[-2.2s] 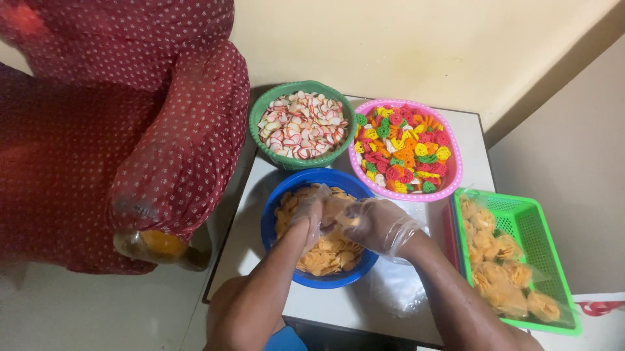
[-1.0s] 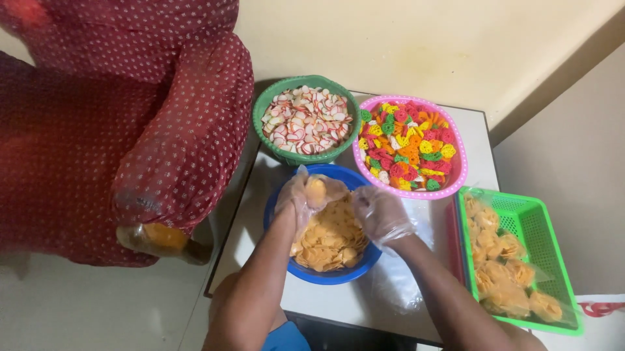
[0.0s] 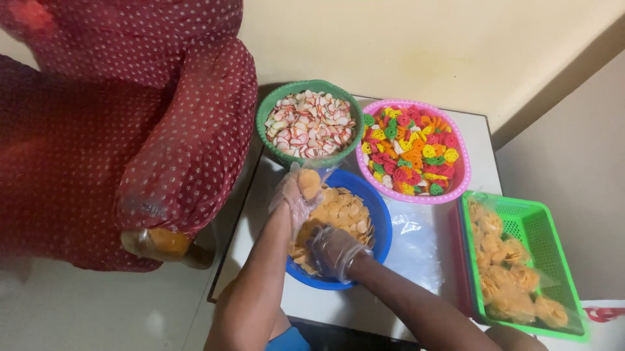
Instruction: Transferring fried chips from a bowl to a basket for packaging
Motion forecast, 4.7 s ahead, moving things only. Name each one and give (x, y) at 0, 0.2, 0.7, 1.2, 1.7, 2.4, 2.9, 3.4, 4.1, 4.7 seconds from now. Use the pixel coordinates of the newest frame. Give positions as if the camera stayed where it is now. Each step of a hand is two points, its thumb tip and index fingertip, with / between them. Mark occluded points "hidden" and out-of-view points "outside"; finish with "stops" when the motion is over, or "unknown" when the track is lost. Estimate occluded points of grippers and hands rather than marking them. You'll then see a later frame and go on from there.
clear plastic bag: (311, 182) (313, 184) (321, 189) (322, 190) (325, 194) (338, 205) (330, 199) (334, 195) stops
handful of orange chips: hidden hidden hidden (347, 224) (371, 181) (357, 199) hidden hidden hidden hidden
left hand: (301, 168)/(306, 174) (315, 178)/(305, 175) (315, 179)/(314, 181) (310, 174)/(312, 180) (317, 171)/(312, 182) (332, 177)/(325, 193) (321, 168)/(330, 186) (325, 164)/(318, 181) (321, 161)/(322, 173) (321, 167)/(327, 179)
right hand: (312, 243)/(319, 234) (333, 252)/(345, 251) (347, 268)/(348, 245) (341, 227)/(345, 222) (358, 187)/(363, 175) (361, 199)/(355, 186) (359, 232)/(360, 228) (335, 259)/(334, 242) (336, 252)/(346, 254) (350, 225)/(349, 225)

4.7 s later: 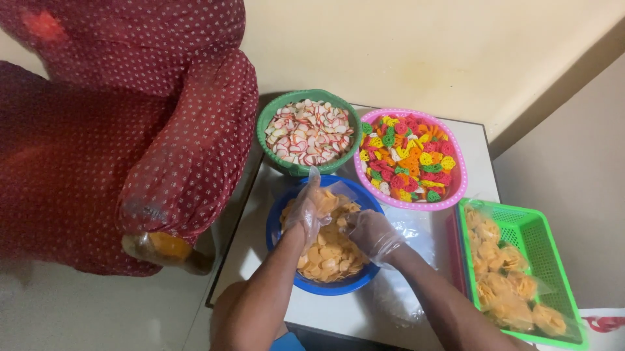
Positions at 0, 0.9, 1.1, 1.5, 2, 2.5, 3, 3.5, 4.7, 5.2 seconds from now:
clear plastic bag: (329, 200) (335, 208) (338, 210) (340, 211) (342, 216) (340, 209) (336, 207) (333, 205) (332, 207) (344, 221)
handful of orange chips: (345, 221) (358, 197) (354, 199) (353, 207) hidden hidden hidden hidden hidden hidden
handful of orange chips: hidden hidden hidden hidden hidden hidden hidden hidden (374, 198) (353, 211)
left hand: (317, 173)/(323, 185) (325, 174)/(325, 193) (326, 177)/(331, 194) (343, 177)/(336, 192) (332, 199)/(347, 199) (301, 236)/(334, 211) (320, 175)/(333, 193) (321, 177)/(334, 191) (326, 180)/(332, 197) (350, 192)/(350, 211)
right hand: (345, 230)/(345, 230) (352, 207)/(348, 193) (349, 209)/(348, 196) (351, 219)/(346, 201) (351, 210)/(344, 205) (378, 192)/(376, 199) (348, 249)/(361, 253) (340, 266)/(342, 260) (368, 206)/(365, 192) (354, 219)/(344, 201)

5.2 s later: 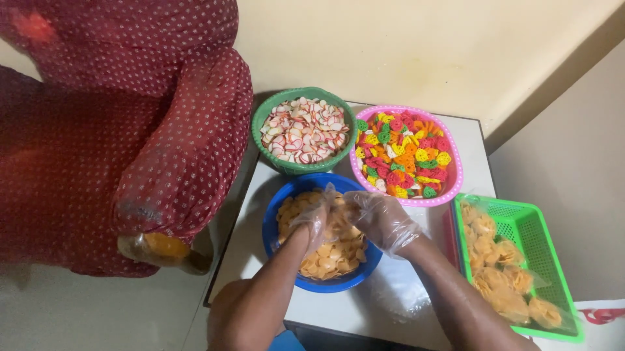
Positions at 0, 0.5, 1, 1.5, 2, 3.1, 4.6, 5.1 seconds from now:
clear plastic bag: (338, 218) (336, 214) (360, 221) (438, 233) (541, 237) (521, 221) (515, 225) (515, 225)
clear plastic bag: hidden hidden hidden hidden hidden hidden (399, 245) (407, 227)
left hand: (343, 189)/(344, 209) (337, 185)/(335, 202) (356, 184)/(361, 194) (432, 212)/(427, 202) (513, 211)/(508, 215) (504, 203)/(496, 207) (346, 200)/(341, 197) (354, 212)/(345, 202)
right hand: (347, 216)/(338, 199) (348, 220)/(341, 194) (367, 212)/(360, 180) (437, 221)/(428, 185) (555, 232)/(552, 211) (517, 218)/(518, 212) (411, 265)/(408, 259) (418, 228)/(413, 235)

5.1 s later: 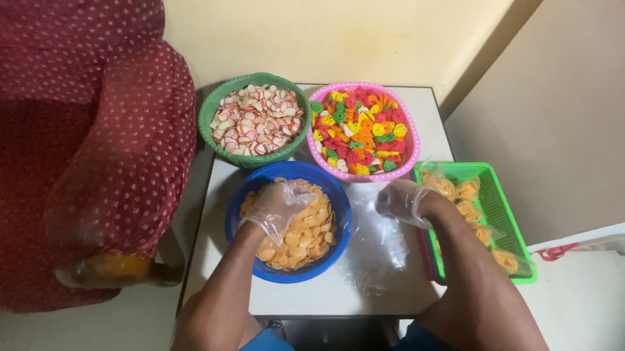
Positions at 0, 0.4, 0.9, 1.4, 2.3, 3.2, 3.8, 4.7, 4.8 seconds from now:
clear plastic bag: (371, 207) (369, 214) (304, 168) (328, 189) (335, 194) (327, 196) (283, 196) stops
left hand: (315, 201)/(306, 192) (341, 221)/(341, 182) (305, 173)/(304, 179) (319, 177)/(309, 177) (328, 192)/(328, 196) (310, 206)/(313, 196) (289, 210)/(280, 194) (291, 218)/(283, 199) (290, 220)/(283, 200)
right hand: (381, 206)/(378, 213) (359, 198)/(363, 205) (327, 195)/(327, 192) (334, 189)/(335, 199) (333, 189)/(342, 193) (328, 201)/(329, 182) (295, 254)/(298, 214) (308, 242)/(314, 243) (308, 238)/(312, 240)

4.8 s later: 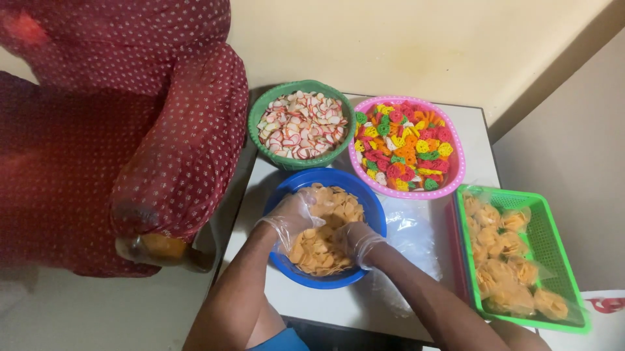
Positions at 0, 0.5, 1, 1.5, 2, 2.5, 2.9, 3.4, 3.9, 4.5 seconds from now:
clear plastic bag: (318, 203) (333, 216) (337, 220) (340, 220) (343, 216) (340, 213) (319, 202) (315, 201) (321, 202) (321, 203)
handful of orange chips: (341, 237) (358, 198) (346, 209) hidden hidden hidden hidden hidden hidden hidden
left hand: (326, 225)/(320, 204) (323, 233)/(320, 209) (322, 246)/(328, 230) (327, 246)/(334, 224) (329, 245)/(334, 219) (331, 241)/(333, 213) (321, 223)/(318, 199) (319, 218)/(318, 198) (323, 222)/(321, 204) (323, 222)/(321, 205)
right hand: (340, 245)/(343, 247) (354, 206)/(346, 199) (341, 225)/(333, 207) (347, 211)/(340, 201) (353, 200)/(347, 191) (352, 198)/(349, 193) (312, 252)/(321, 231) (308, 257)/(318, 247) (338, 255)/(339, 248) (337, 256)/(336, 256)

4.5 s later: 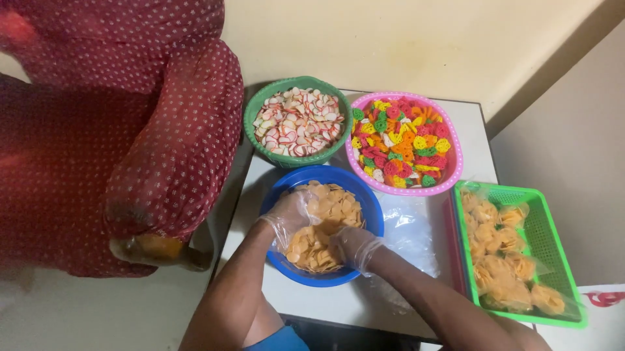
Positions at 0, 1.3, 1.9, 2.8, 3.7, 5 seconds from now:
clear plastic bag: (318, 202) (337, 212) (334, 212) (329, 204) (319, 197) (327, 207)
handful of orange chips: (334, 240) (347, 181) (340, 200) hidden hidden hidden
left hand: (320, 220)/(318, 203) (332, 215)/(310, 191) (334, 223)/(332, 199) (332, 217)/(329, 197) (325, 216)/(323, 192) (326, 224)/(321, 198)
right hand: (335, 254)/(333, 254) (348, 189)/(348, 181) (344, 199)/(338, 192) (349, 208)/(350, 198) (319, 253)/(313, 237) (344, 191)/(351, 172)

